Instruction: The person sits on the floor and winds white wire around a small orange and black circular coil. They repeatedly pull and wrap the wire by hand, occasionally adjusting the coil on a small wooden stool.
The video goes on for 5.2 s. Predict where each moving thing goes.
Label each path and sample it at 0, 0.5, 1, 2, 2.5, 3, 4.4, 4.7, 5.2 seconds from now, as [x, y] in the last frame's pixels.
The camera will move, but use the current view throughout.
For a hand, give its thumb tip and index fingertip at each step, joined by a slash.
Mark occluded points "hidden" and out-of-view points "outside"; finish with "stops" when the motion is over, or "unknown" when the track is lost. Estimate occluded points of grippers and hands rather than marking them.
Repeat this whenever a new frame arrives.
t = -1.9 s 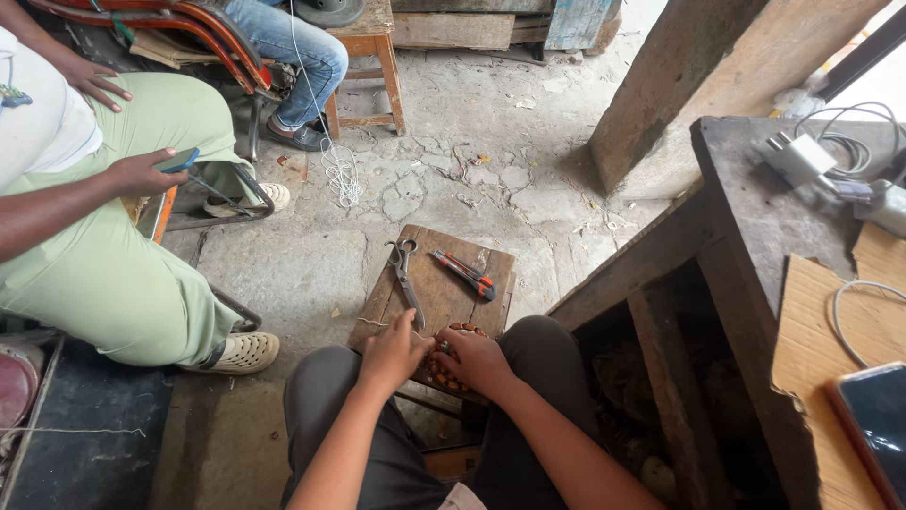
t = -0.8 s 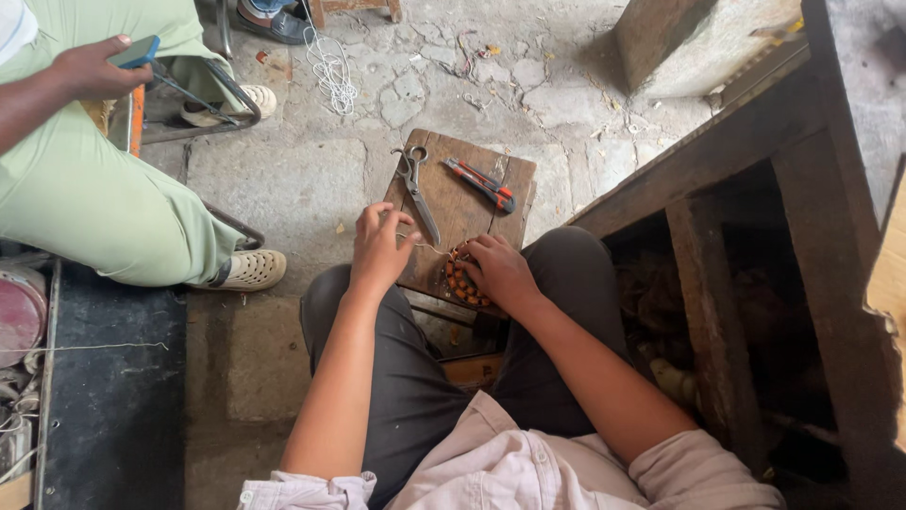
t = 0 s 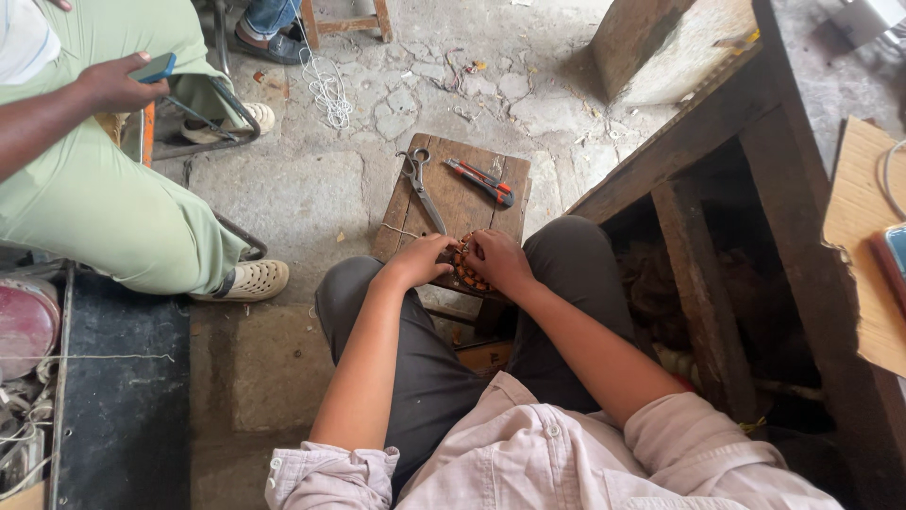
orange and black circular coil: [471, 264] [472, 264] [474, 257] [480, 255] [480, 255] [480, 255] [480, 255] [479, 248] [489, 233]
long white wire: [408, 234] [403, 234] [449, 241] [439, 199] [389, 229] [379, 248] [441, 234] [446, 227] [442, 216]
left hand: [450, 270]/[455, 244] [446, 270]/[450, 247] [453, 254]/[459, 225] [381, 188]/[374, 185] [233, 217]/[217, 219] [272, 225]/[261, 226] [448, 247]/[445, 226] [444, 228]/[442, 213] [431, 204]/[428, 198]
right hand: [470, 255]/[479, 252] [471, 256]/[472, 246] [466, 255]/[474, 257] [725, 167]/[685, 201] [757, 128]/[738, 135] [555, 192]/[561, 182] [546, 167]/[553, 164] [482, 232]/[479, 223] [524, 174]/[530, 172]

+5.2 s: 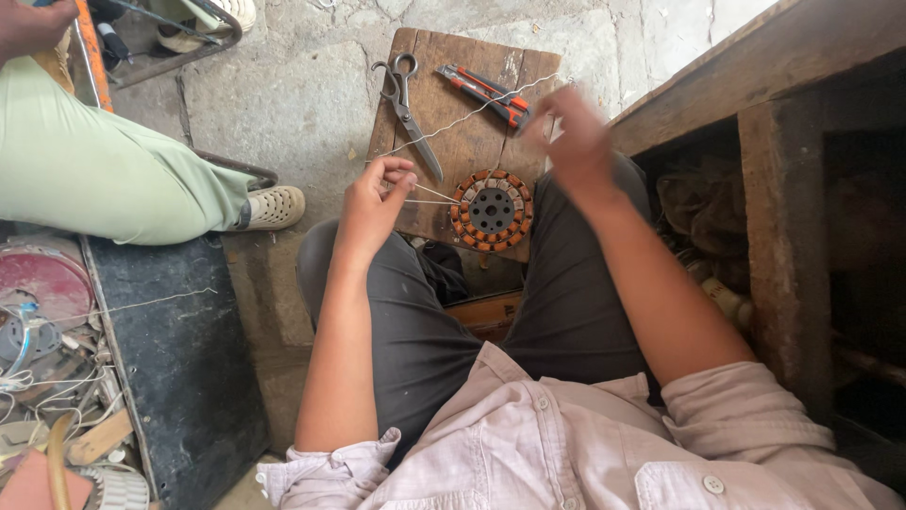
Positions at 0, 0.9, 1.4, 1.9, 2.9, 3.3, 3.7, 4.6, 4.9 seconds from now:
long white wire: [429, 191] [425, 189] [425, 189] [425, 186] [425, 187] [426, 189] [425, 198] [443, 202] [446, 199]
left hand: [412, 177]/[409, 166] [396, 168]/[391, 165] [398, 169]/[394, 166] [397, 169]/[392, 166] [399, 173]/[394, 169] [400, 173]/[394, 170] [404, 175]/[399, 167] [437, 205]/[444, 190] [436, 208]/[449, 196]
right hand: [543, 119]/[552, 115] [482, 199]/[484, 192] [486, 197]/[489, 192] [484, 174]/[485, 166] [481, 203]/[481, 194] [545, 92]/[549, 74] [474, 204]/[475, 197] [472, 205]/[473, 196] [469, 213]/[469, 179]

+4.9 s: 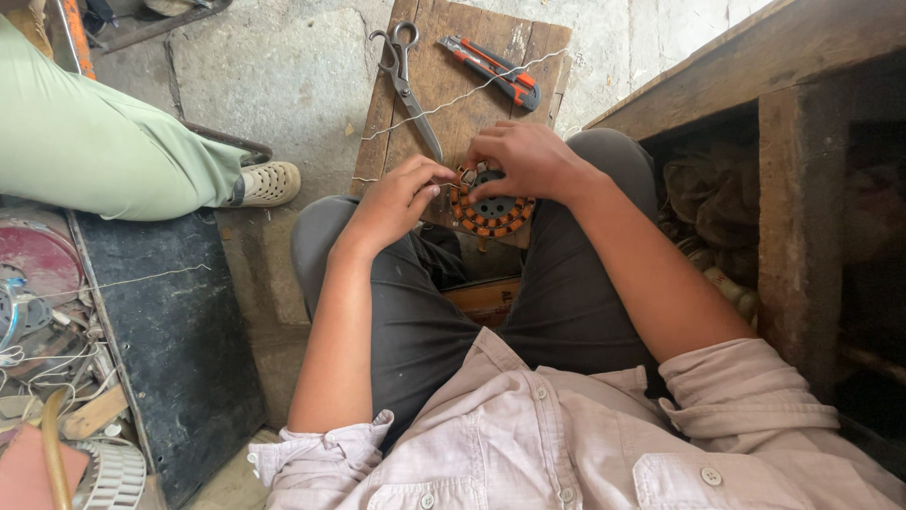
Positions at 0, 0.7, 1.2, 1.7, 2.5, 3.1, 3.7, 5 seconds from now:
long white wire: [447, 183] [392, 173] [368, 160] [379, 146] [343, 174] [356, 187] [345, 159] [273, 265]
left hand: [437, 192]/[450, 179] [457, 219]/[449, 208] [215, 143]/[230, 115] [434, 170]/[427, 142] [123, 176]/[167, 188] [181, 145]/[157, 159] [124, 137]/[140, 146] [57, 282]/[51, 279]
right hand: [471, 197]/[472, 162] [478, 133]/[495, 162] [667, 21]/[614, 43] [460, 163]/[458, 180] [502, 155]/[471, 177] [676, 248]/[603, 255] [549, 189]/[549, 219] [558, 286]/[541, 297]

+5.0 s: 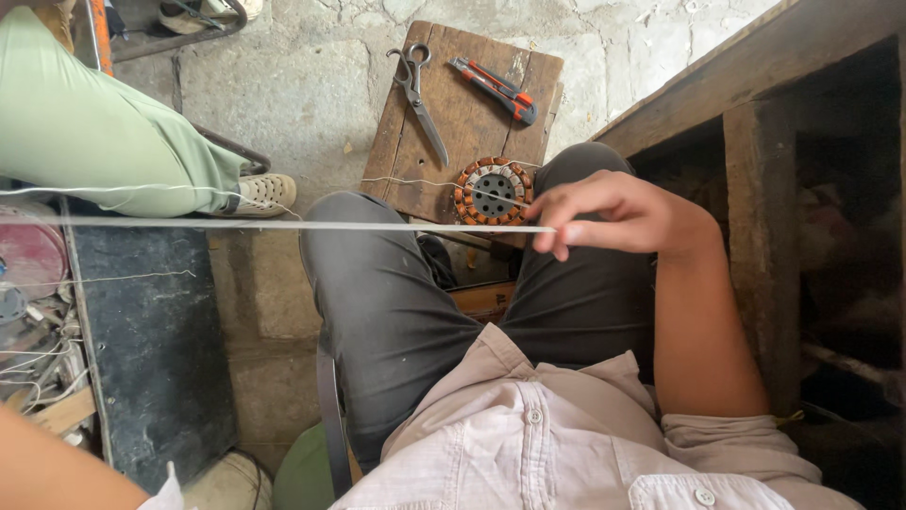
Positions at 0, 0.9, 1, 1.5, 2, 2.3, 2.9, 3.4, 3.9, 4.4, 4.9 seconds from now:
long white wire: [304, 224] [428, 188] [381, 169] [229, 255] [412, 180] [383, 175] [388, 167] [392, 168] [410, 149] [424, 168] [449, 167]
left hand: [71, 246]/[63, 244] [354, 186]/[354, 191] [215, 170]/[214, 175] [103, 236]/[129, 252] [359, 207]/[324, 177] [467, 193]/[469, 169] [463, 179]/[460, 173] [472, 178]/[470, 178] [300, 110]/[322, 106] [355, 125]/[316, 113] [445, 132]/[438, 113]
right hand: [574, 232]/[556, 249] [529, 177]/[546, 208] [565, 167]/[582, 200] [605, 115]/[584, 126] [479, 191]/[488, 183] [479, 173]/[486, 167] [475, 191]/[480, 184] [490, 129]/[497, 169] [569, 95]/[521, 138] [485, 145]/[469, 156] [482, 146]/[461, 144]

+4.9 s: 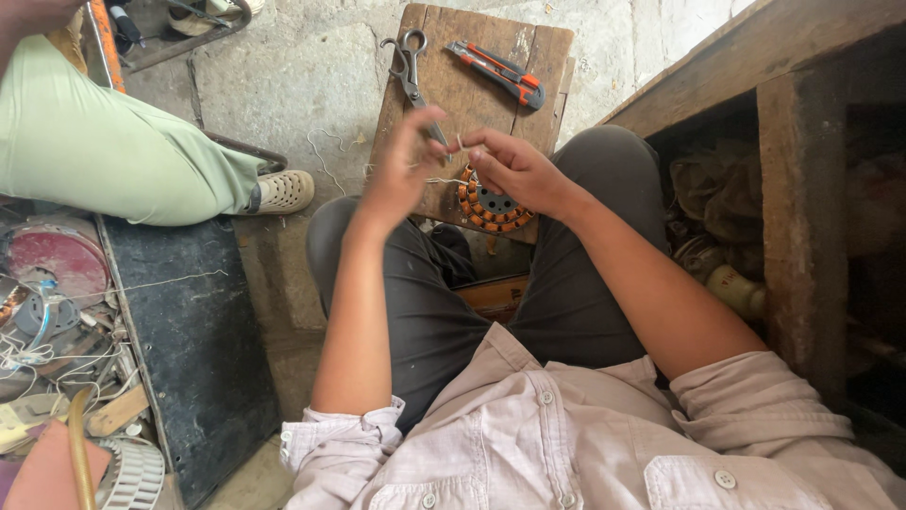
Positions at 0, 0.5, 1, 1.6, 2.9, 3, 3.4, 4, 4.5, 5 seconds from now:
long white wire: [442, 176] [386, 167] [454, 183] [434, 183] [407, 182] [417, 183] [391, 155] [402, 153] [447, 166] [456, 178]
left hand: [434, 140]/[427, 117] [261, 130]/[276, 133] [445, 161]/[448, 160] [411, 143]/[410, 133] [284, 127]/[246, 117] [388, 134]/[369, 111] [274, 120]/[282, 118] [296, 115]/[304, 114] [424, 139]/[433, 137] [442, 153]/[444, 147]
right hand: [473, 152]/[453, 149] [503, 127]/[501, 159] [476, 148]/[486, 174] [469, 163]/[470, 186] [484, 139]/[481, 162] [477, 147]/[476, 168] stops

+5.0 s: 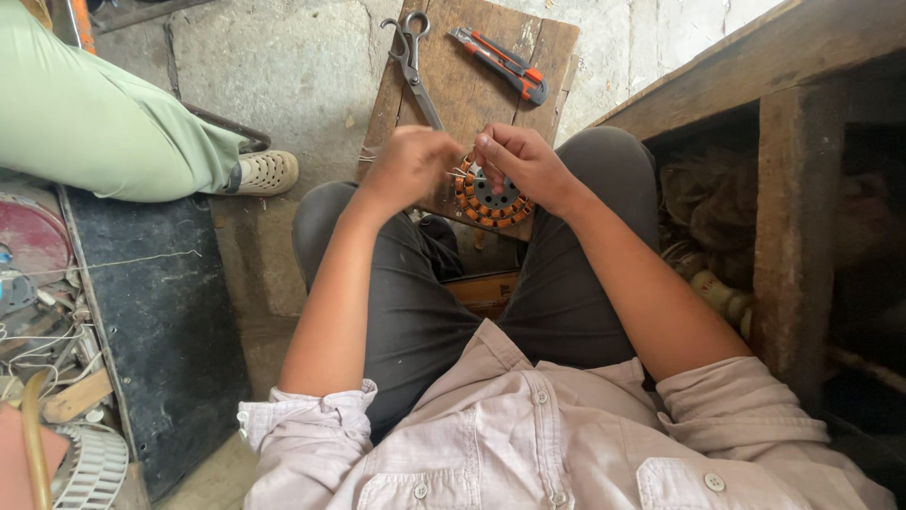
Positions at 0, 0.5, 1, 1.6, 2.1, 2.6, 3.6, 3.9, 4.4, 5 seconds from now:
long white wire: [460, 170] [440, 166] [409, 166] [420, 162] [415, 168] [453, 175] [372, 164] [425, 144] [429, 159] [414, 168]
left hand: [447, 144]/[448, 138] [422, 138]/[424, 127] [343, 96]/[338, 77] [380, 101]/[377, 86] [365, 109]/[320, 74] [453, 167]/[454, 151] [466, 204]/[468, 176] [324, 109]/[362, 150] [397, 104]/[387, 100] [303, 90]/[289, 70]
right hand: [484, 139]/[484, 165] [481, 139]/[479, 165] [487, 135]/[485, 162] [483, 136]/[482, 162] [473, 168]/[479, 158] [473, 175]/[478, 169] [466, 174]/[474, 190] [535, 100]/[514, 166] [502, 124]/[461, 145] [535, 103]/[493, 149]

